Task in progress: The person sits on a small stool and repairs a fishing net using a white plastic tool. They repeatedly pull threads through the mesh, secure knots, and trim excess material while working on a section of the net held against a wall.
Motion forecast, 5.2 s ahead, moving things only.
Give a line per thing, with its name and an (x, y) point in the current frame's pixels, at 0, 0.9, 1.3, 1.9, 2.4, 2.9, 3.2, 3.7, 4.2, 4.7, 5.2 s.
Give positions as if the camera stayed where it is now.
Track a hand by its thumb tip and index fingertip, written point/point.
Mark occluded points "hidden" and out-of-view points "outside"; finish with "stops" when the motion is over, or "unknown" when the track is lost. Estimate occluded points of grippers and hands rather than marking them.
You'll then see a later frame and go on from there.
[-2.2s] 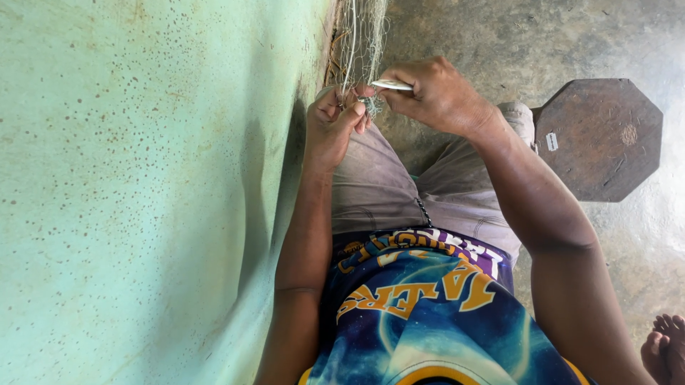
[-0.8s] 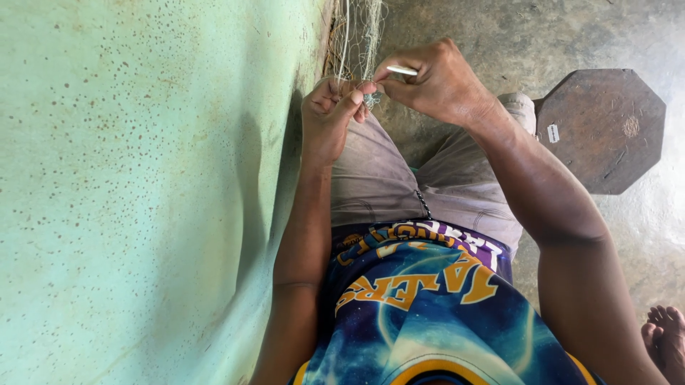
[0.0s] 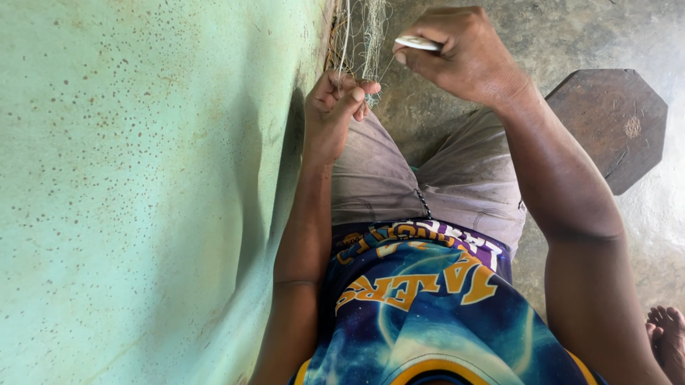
white plastic netting needle: (418, 44) (433, 30) (469, 11) (495, 41) (523, 72) (504, 134) (519, 137) (534, 125) (503, 120) (449, 137) hidden
fishing net: (361, 49) (362, 33) (362, 37) (360, 41) (370, 40) (375, 40) (393, 39) (399, 33) (398, 29) (401, 34) (419, 33)
left hand: (362, 89)/(353, 93) (372, 94)/(361, 88) (372, 95)/(361, 92) (364, 96)/(350, 102) (372, 97)/(355, 106) (380, 102)/(357, 105) (392, 98)/(375, 102) (405, 93)/(382, 93) (409, 96)/(379, 96) (390, 91)/(361, 91) (399, 97)/(369, 96)
right hand: (396, 51)/(401, 51) (405, 33)/(407, 37) (428, 9)/(433, 14) (461, 19)/(455, 30) (481, 42)/(480, 48) (460, 126)/(460, 123) (472, 131)/(471, 131) (486, 123)/(484, 121) (470, 119)/(469, 118) (461, 106)/(446, 105) (423, 117)/(423, 115)

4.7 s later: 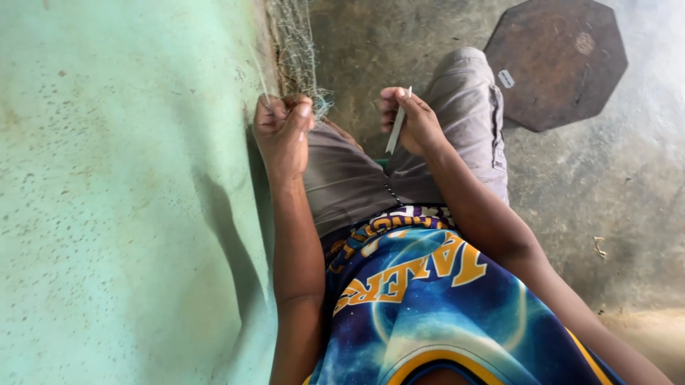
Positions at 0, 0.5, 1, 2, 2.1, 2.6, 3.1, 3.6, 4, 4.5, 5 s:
razor blade: (505, 78) (505, 78) (508, 77) (465, 51) (430, 58) (367, 79) (354, 90) (348, 94) (346, 89) (348, 91) (354, 113)
fishing net: (296, 53) (307, 47) (312, 51) (302, 42) (304, 33) (306, 38) (314, 48) (311, 53) (311, 59) (310, 62) (303, 60)
left hand: (309, 106)/(283, 115) (316, 109)/(288, 118) (306, 108)/(284, 118) (334, 97)/(315, 107) (331, 96)/(311, 107) (339, 97)/(318, 107) (347, 97)/(328, 107) (338, 104)/(323, 110) (336, 107)/(322, 112) (337, 107)/(322, 113) (331, 107)/(314, 116)
right hand: (397, 90)/(384, 94) (373, 111)/(374, 109) (497, 94)/(517, 72) (471, 56)/(472, 58) (437, 65)/(440, 62) (368, 87)/(369, 79) (353, 99)/(355, 94) (352, 98)/(348, 97) (350, 95)/(346, 98) (351, 94)/(349, 99) (361, 110)/(360, 111)

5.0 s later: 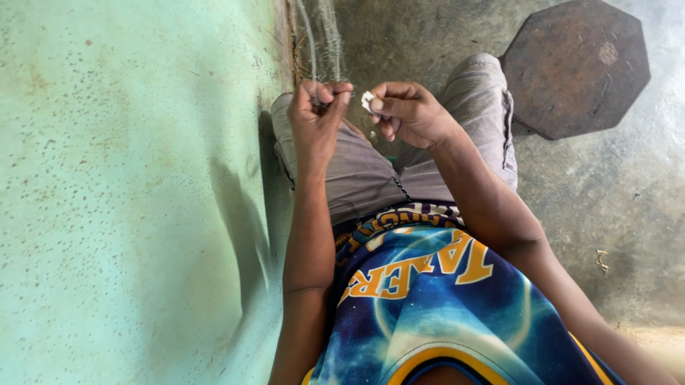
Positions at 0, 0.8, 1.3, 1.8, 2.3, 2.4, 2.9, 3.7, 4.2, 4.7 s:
white plastic netting needle: hidden hidden hidden (482, 105) (489, 75) (455, 90) (415, 83) (424, 106) (413, 114) (436, 96)
razor blade: (369, 103) (527, 79) stops
fishing net: (323, 43) (321, 52) (319, 44) (289, 34) (306, 22) (315, 15) (336, 2) (360, 16) (349, 15) outside
left hand: (348, 94)/(330, 101) (312, 101)/(288, 112) (305, 106)/(290, 112) (304, 93)/(294, 108) (321, 95)/(314, 104) (330, 96)/(322, 101) (331, 87)/(325, 94) (323, 50)/(326, 42) (312, 61)/(319, 49) (313, 73)/(301, 80)
right hand: (377, 100)/(376, 100) (553, 68)/(553, 64) (353, 136)/(346, 131) (470, 90)/(466, 74) (502, 44)/(484, 37) (462, 54)/(441, 60) (438, 47)/(427, 59) (442, 75)/(432, 85) (426, 82)/(416, 91) (444, 62)/(428, 70)

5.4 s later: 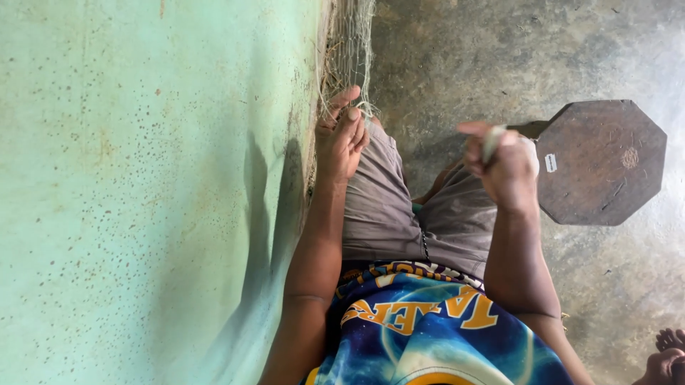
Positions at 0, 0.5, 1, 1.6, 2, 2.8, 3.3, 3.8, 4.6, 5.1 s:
white plastic netting needle: (491, 144) (372, 124) (371, 122) (379, 118) (502, 112) (439, 166) (389, 198) (408, 134) (390, 132) (470, 119)
fishing net: (352, 56) (365, 60) (368, 56) (363, 47) (361, 60) (356, 74) (355, 74) (356, 75) (368, 63) (361, 60)
left hand: (356, 112)/(356, 89) (349, 113)/(355, 107) (358, 118)/(360, 122) (373, 123)/(375, 129) (354, 119)/(362, 117) (354, 123)/(359, 119) (370, 136)/(355, 129) (369, 134)/(354, 129) (382, 137)/(368, 130) (370, 131)/(369, 109)
right hand: (503, 131)/(468, 125) (384, 138)/(389, 125) (377, 132)/(382, 122) (378, 122)/(390, 105) (515, 112)/(499, 97) (427, 176)/(426, 166) (378, 203)/(373, 184) (409, 148)/(401, 140) (385, 138)/(387, 122) (487, 118)/(475, 106)

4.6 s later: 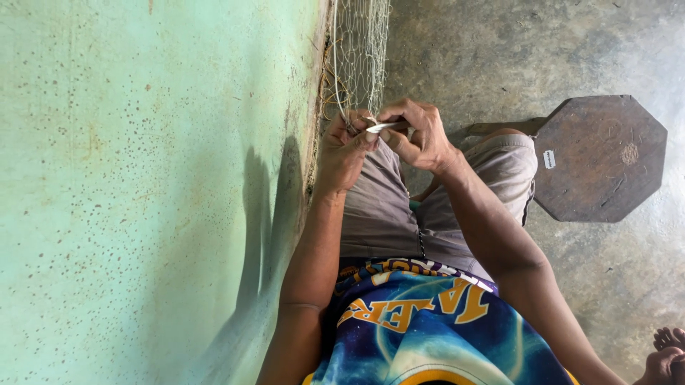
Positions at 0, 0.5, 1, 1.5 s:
white plastic netting needle: (384, 127) (463, 113) (431, 129) (419, 125)
left hand: (376, 132)/(361, 125) (364, 126)/(363, 105) (358, 126)/(363, 102) (356, 115)/(362, 108)
right hand: (379, 134)/(380, 117) (480, 112)/(467, 101) (400, 140)/(394, 126) (392, 133)/(387, 129)

